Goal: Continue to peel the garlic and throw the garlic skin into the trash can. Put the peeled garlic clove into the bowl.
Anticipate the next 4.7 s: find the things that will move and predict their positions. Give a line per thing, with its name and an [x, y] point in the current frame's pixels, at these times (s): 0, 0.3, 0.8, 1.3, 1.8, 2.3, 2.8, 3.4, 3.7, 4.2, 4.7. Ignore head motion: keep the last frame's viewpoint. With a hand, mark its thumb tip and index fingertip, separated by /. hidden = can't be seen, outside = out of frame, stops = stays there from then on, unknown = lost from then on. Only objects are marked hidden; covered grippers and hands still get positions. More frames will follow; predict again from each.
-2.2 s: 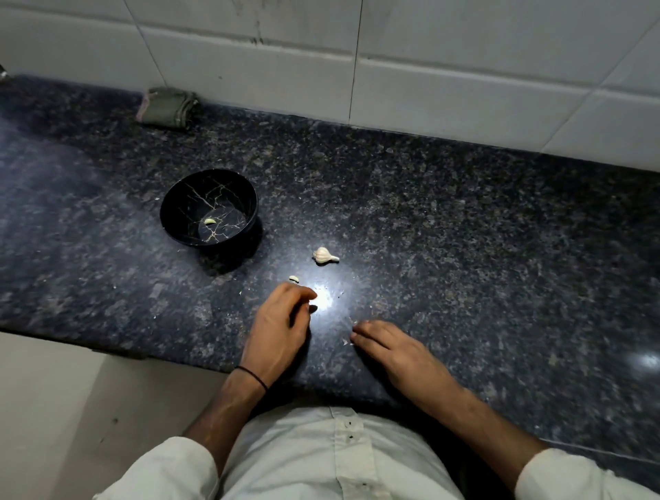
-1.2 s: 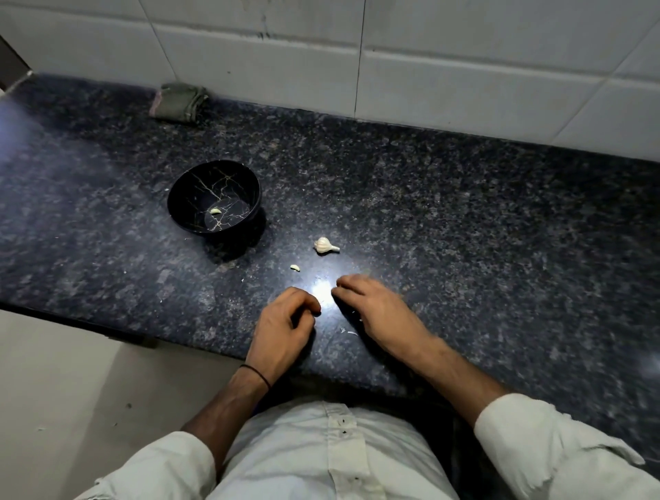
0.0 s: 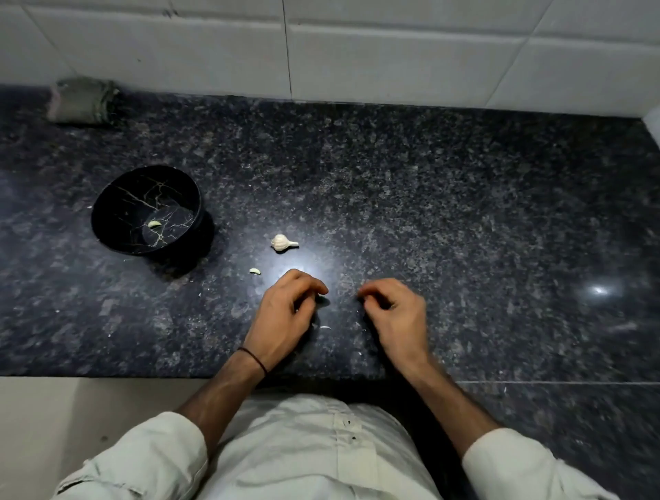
garlic skin scraps: hidden [375, 295] [389, 423] outside outside outside hidden hidden hidden hidden hidden
left hand: [305, 295]/[323, 293] [313, 283]/[331, 282] [354, 374]/[370, 387] outside outside outside outside outside outside [299, 373]/[317, 385] [238, 273]/[246, 260]
right hand: [369, 297]/[359, 293] [376, 296]/[382, 286] [388, 422]/[397, 425] outside outside outside outside outside outside [362, 417]/[358, 404] [306, 265]/[304, 255]

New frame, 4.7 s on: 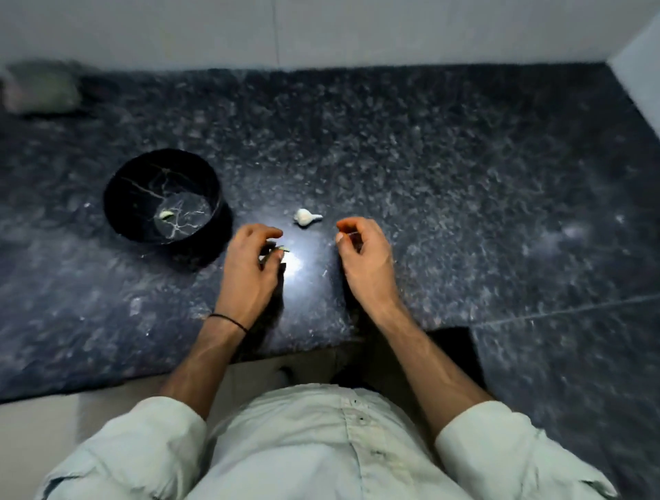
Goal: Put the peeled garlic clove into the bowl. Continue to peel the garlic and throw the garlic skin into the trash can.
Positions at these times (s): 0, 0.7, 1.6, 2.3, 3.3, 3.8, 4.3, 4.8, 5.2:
garlic bulb: [304, 218] [307, 223] [301, 186] [297, 184] [302, 179] [303, 185] [312, 196] [314, 202] [315, 206]
left hand: [273, 253]/[279, 239] [222, 218]/[227, 210] [292, 192]/[296, 181] [295, 183]/[295, 169] [305, 187]/[305, 162] [301, 186]/[306, 178] [310, 199]/[315, 187] [315, 207]/[322, 196] [318, 212]/[324, 197]
right hand: [341, 237]/[337, 227] [306, 229]/[305, 217] [305, 201]/[305, 178] [312, 186]/[305, 178] [315, 186]/[310, 172] [314, 180]/[303, 176] [320, 184]/[319, 197] [321, 192]/[320, 202] [320, 192]/[323, 207]

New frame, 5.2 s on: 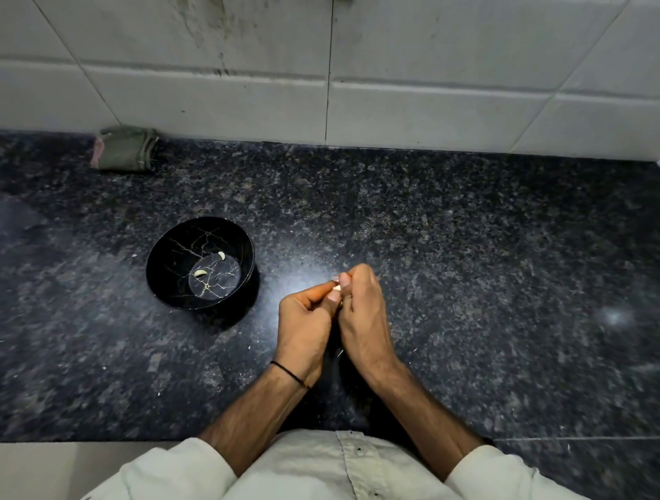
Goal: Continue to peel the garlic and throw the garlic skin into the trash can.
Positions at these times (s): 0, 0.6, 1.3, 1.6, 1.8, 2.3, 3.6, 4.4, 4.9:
garlic bulb: [337, 288] [324, 284] [325, 283] [322, 283] stops
long garlic clove: hidden [347, 288] [353, 300] [359, 303] [360, 302] [350, 317] [370, 324] [382, 332] [370, 324]
left hand: [339, 293]/[347, 280] [322, 287]/[324, 268] [330, 289]/[323, 255] [331, 295]/[319, 257] [321, 296]/[316, 271] [341, 313]/[349, 312] [365, 325]/[375, 326] [379, 323]/[377, 332] [361, 312]/[365, 330]
right hand: [343, 276]/[345, 291] [355, 288]/[341, 284] [362, 292]/[359, 292] [367, 298]/[366, 297] [370, 302]/[369, 301] [358, 314]/[354, 314] [376, 318]/[377, 324] [396, 328]/[397, 334] [372, 331]/[368, 315]

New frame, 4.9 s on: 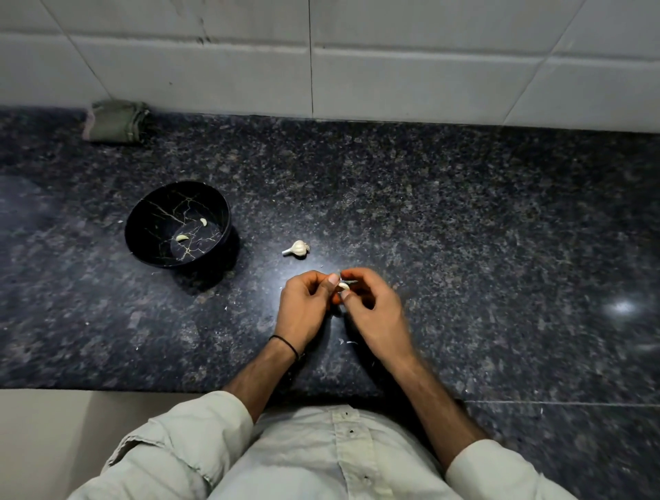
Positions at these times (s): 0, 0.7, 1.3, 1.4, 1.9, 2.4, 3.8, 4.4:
left hand: [335, 275]/[339, 291] [332, 273]/[333, 290] [329, 269]/[328, 286] [328, 271]/[328, 288] [335, 286]/[335, 285] [328, 288]/[338, 277] [345, 278]/[349, 277] [342, 281]/[350, 278]
right hand: [345, 292]/[341, 277] [343, 274]/[342, 293] [343, 277]/[342, 285] [343, 281]/[341, 284] [347, 272]/[351, 293] [351, 274]/[346, 286] [357, 266]/[364, 279] [357, 267]/[352, 286]

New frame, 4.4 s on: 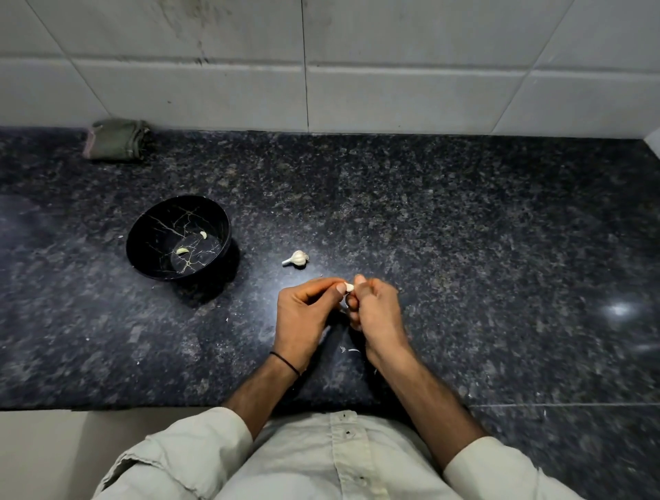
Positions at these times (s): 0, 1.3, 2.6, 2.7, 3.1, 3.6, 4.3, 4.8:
left hand: [342, 288]/[350, 285] [345, 293]/[350, 291] [343, 289]/[351, 286] [344, 286]/[353, 288] [339, 277]/[344, 302] [336, 285]/[346, 288] [336, 290]/[345, 284] [337, 289]/[344, 289]

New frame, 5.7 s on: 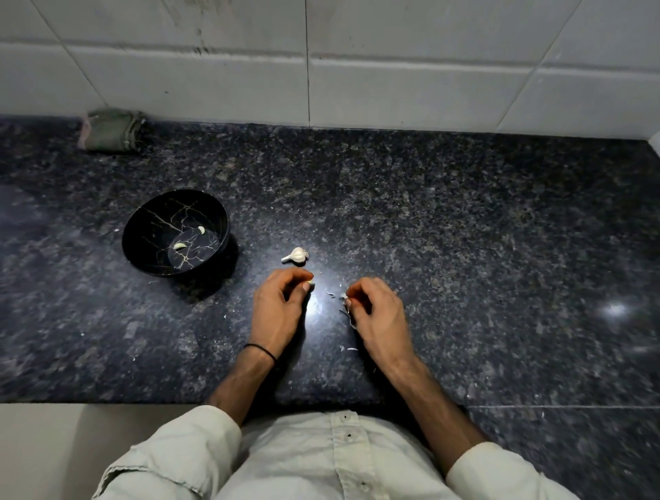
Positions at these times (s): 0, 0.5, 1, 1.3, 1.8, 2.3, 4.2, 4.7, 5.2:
garlic skin strips: [345, 300] [343, 306] [356, 303] [364, 300] [378, 296] [402, 317] outside hidden hidden
left hand: [307, 285]/[313, 278] [285, 291]/[297, 281] [295, 325]/[308, 324] [301, 326]/[312, 324] [303, 330]/[315, 329] [341, 326]/[353, 326] outside outside outside
right hand: [352, 299]/[350, 300] [348, 282]/[336, 268] [343, 340]/[331, 314] [374, 349]/[356, 336] [377, 293]/[376, 285] [402, 309]/[406, 298] outside outside outside

